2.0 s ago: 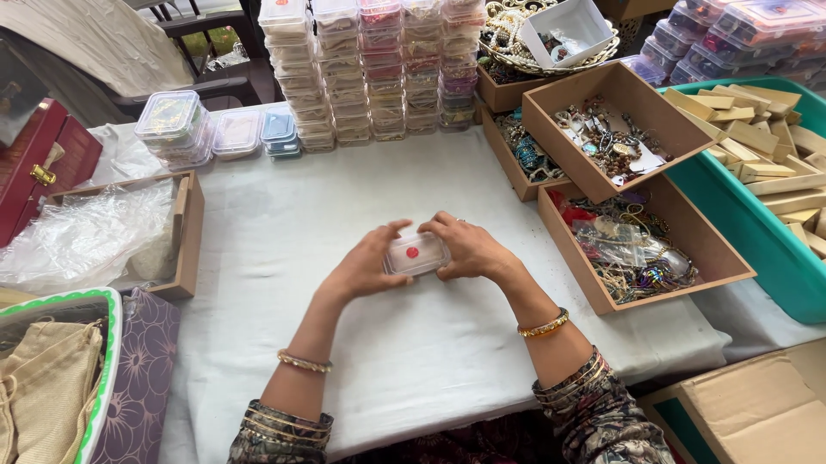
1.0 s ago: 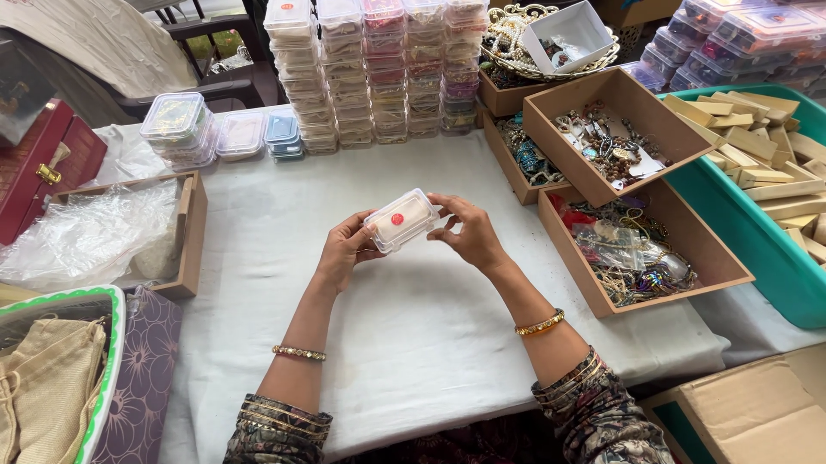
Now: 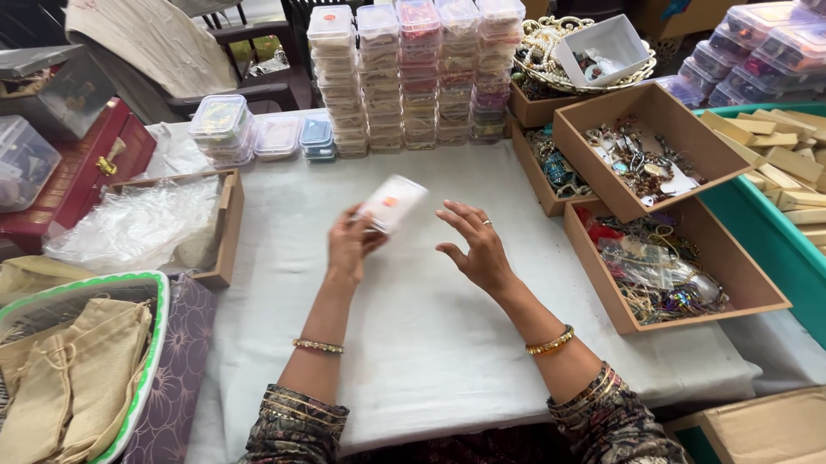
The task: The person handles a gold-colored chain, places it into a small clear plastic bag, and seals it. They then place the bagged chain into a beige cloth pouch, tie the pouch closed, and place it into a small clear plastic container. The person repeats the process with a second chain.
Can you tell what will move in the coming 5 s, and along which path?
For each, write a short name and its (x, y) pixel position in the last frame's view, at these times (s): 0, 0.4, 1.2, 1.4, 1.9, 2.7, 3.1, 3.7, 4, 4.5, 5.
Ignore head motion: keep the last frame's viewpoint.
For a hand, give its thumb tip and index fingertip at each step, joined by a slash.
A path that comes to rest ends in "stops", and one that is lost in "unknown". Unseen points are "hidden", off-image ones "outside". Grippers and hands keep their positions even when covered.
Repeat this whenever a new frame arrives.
small clear plastic container with red sticker: (391, 205) (280, 147) (266, 104) (283, 5) (372, 2) stops
gold-colored chain: hidden hidden hidden hidden hidden hidden hidden (692, 257) (707, 222) (522, 209) (434, 278)
pale gold chain with dark tip: hidden hidden hidden hidden hidden hidden hidden hidden hidden (534, 276) (455, 295)
left hand: (371, 215)/(370, 205) (272, 159)/(264, 169) (253, 111)/(246, 119) (271, 23)/(252, 16) (364, 1)/(347, 5) (402, 233)/(397, 197) (422, 300)/(418, 254) (426, 292)/(421, 254) (428, 289)/(418, 248) (438, 262)/(447, 244) (443, 292)/(444, 259)
right hand: (435, 249)/(438, 215) (432, 260)/(428, 225) (433, 271)/(426, 249) (433, 273)/(425, 252) (432, 273)/(425, 257) (427, 286)/(422, 269) (539, 274)/(532, 259) (708, 253)/(700, 250) (754, 172)/(748, 177) (569, 139)/(563, 143) (467, 300)/(465, 280)

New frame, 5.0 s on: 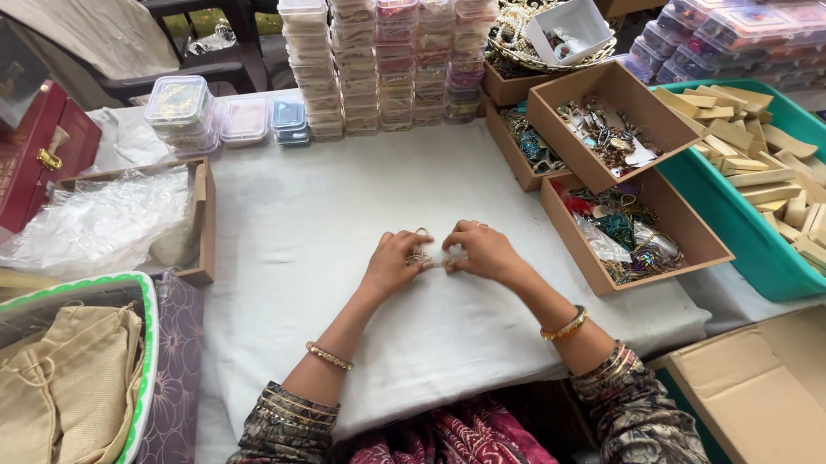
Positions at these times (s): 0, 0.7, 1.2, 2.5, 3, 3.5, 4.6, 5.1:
gold-colored chain: (418, 251) (384, 252) (402, 238) (405, 238) (411, 244) (408, 243) (406, 244) (399, 241)
pale gold chain with dark tip: (441, 264) (525, 224) (513, 225) stops
left hand: (428, 263)/(426, 233) (385, 249)/(384, 243) (397, 226)/(396, 220) (409, 244)/(410, 226) (401, 237)/(409, 231) (398, 235)/(401, 231) (396, 235)/(406, 229) (387, 230)/(391, 229)
right hand: (450, 269)/(447, 251) (521, 199)/(525, 192) (402, 250)/(389, 232) (414, 228)/(396, 224) (415, 223)/(392, 230) (413, 224)/(390, 227) (410, 230)/(388, 229) (401, 248)/(389, 227)

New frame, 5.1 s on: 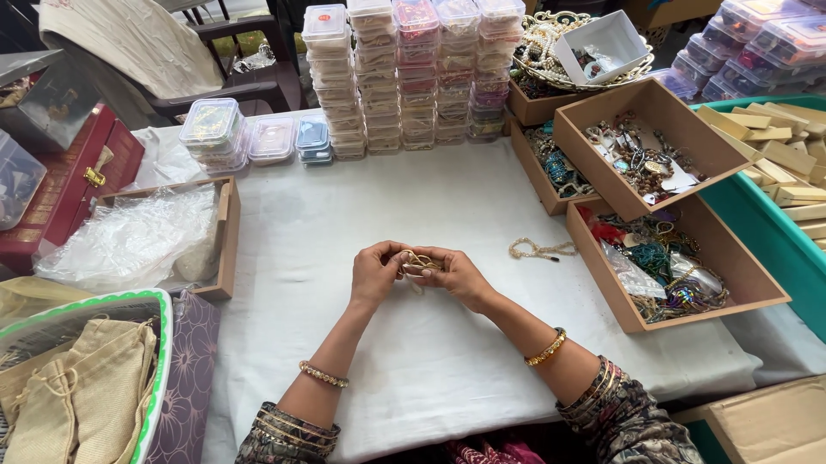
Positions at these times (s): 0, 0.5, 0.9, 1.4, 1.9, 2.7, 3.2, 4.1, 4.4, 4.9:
gold-colored chain: (417, 264) (427, 259) (436, 248) (423, 266) (430, 265) (421, 261) (425, 265) (423, 267) (421, 271) (427, 265)
left hand: (405, 252)/(409, 252) (417, 259)/(420, 257) (419, 275)/(422, 246) (407, 260)/(419, 248) (420, 263)/(427, 222) (413, 254)/(411, 238) (414, 255)/(414, 251) (412, 259)/(421, 250) (413, 257)/(413, 253) (430, 268)/(425, 259)
right hand: (419, 272)/(408, 250) (425, 258)/(410, 247) (439, 241)/(428, 240) (429, 257)/(416, 250) (429, 259)/(416, 253) (426, 264)/(411, 242) (426, 279)/(410, 245) (419, 272)/(408, 249) stops

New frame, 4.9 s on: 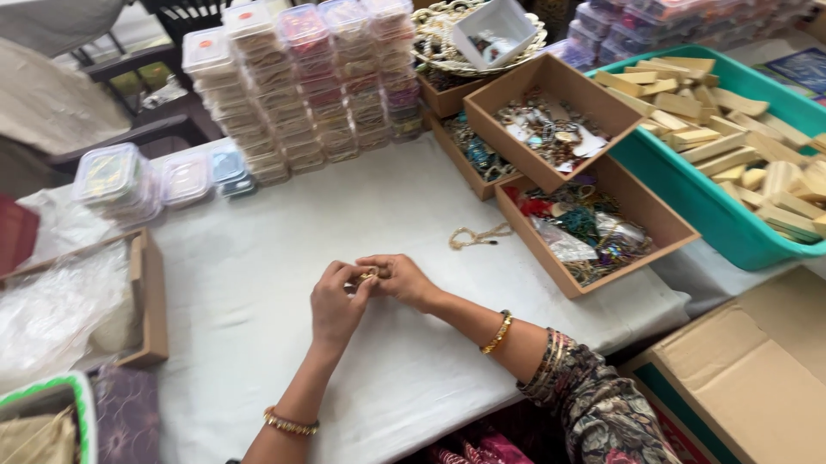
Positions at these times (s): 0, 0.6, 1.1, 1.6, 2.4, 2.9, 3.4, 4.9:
gold-colored chain: (370, 275) (364, 277) (368, 280) (358, 278) (359, 280) (357, 280) (360, 279) (386, 260)
left hand: (372, 278)/(365, 270) (357, 269)/(353, 264) (375, 281)/(365, 265) (362, 275)/(357, 273) (352, 275)/(356, 269) (357, 291)/(359, 270) (356, 283)/(358, 272) (351, 286)/(351, 272)
right hand: (366, 282)/(355, 262) (369, 270)/(362, 258) (372, 267)/(365, 258) (363, 278)/(351, 259) (362, 280)/(348, 266) (364, 277)/(346, 268) (364, 278)/(345, 268) (386, 253)/(377, 250)

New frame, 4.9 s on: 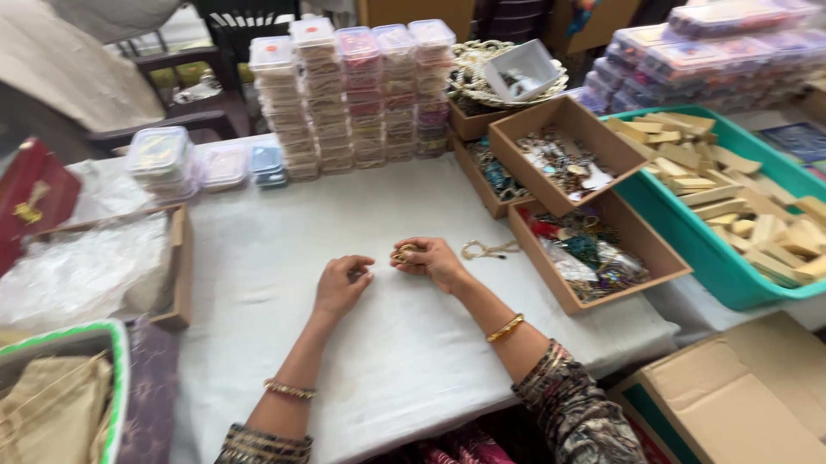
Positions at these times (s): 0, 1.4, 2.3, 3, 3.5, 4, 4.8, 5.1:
gold-colored chain: (404, 256) (397, 258) (398, 264) (395, 248) (392, 242) (388, 251) (379, 255) (374, 247)
small clear plastic bag: hidden hidden hidden (347, 238) (354, 237) (357, 239) (364, 245) (369, 234)
left hand: (369, 276)/(371, 263) (45, 216)/(20, 170) (85, 268)/(85, 266) (361, 262)/(352, 262) (377, 263)/(372, 264) (374, 257)/(371, 259) (382, 248)/(377, 252) (363, 236)/(360, 241)
right hand: (405, 249)/(396, 246) (397, 253)/(389, 249) (395, 260)/(387, 255) (396, 245)/(389, 240) (390, 242)/(382, 233) (384, 250)/(378, 244) (385, 251)/(382, 244) (416, 226)/(410, 209)

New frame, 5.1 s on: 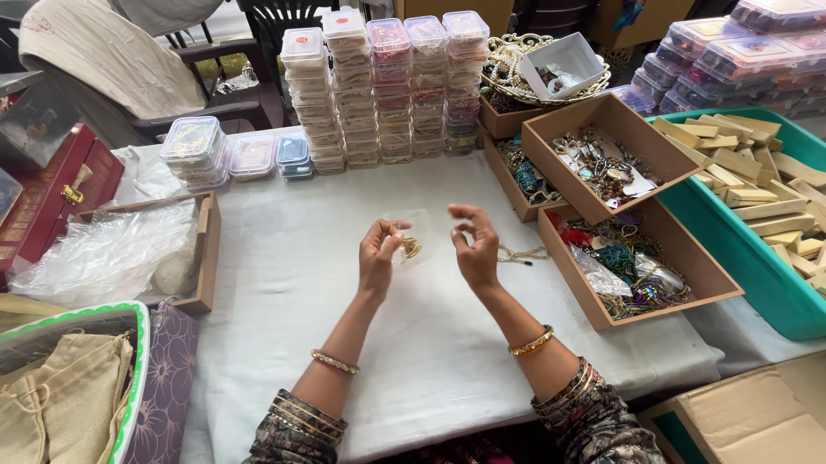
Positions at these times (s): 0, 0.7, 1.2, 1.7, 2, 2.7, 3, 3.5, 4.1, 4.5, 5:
gold-colored chain: (410, 246) (412, 249) (401, 240) (398, 239) (397, 241) (390, 245) (419, 252) (423, 244) (431, 245) (428, 260) (426, 250)
small clear plastic bag: (407, 233) (419, 211) (399, 205) (391, 207) (391, 208) (380, 206) (424, 211) (425, 202) (416, 223) (411, 264) (410, 264)
left hand: (400, 235)/(397, 239) (406, 237)/(405, 232) (382, 224)/(381, 222) (374, 221)/(373, 220) (374, 223)/(371, 222) (363, 222)/(360, 221) (402, 234)/(398, 221) (431, 266)/(429, 236) (392, 234)/(363, 202) (384, 271)/(389, 266) (372, 274)/(374, 267)
right hand: (455, 228)/(450, 209) (438, 228)/(452, 203) (418, 254)/(416, 253) (410, 261)/(412, 264) (412, 257)/(412, 256) (411, 269)/(412, 274) (434, 235)/(430, 236) (449, 226)/(446, 227) (445, 229)/(444, 225) (443, 273)/(432, 267) (443, 272)/(434, 250)

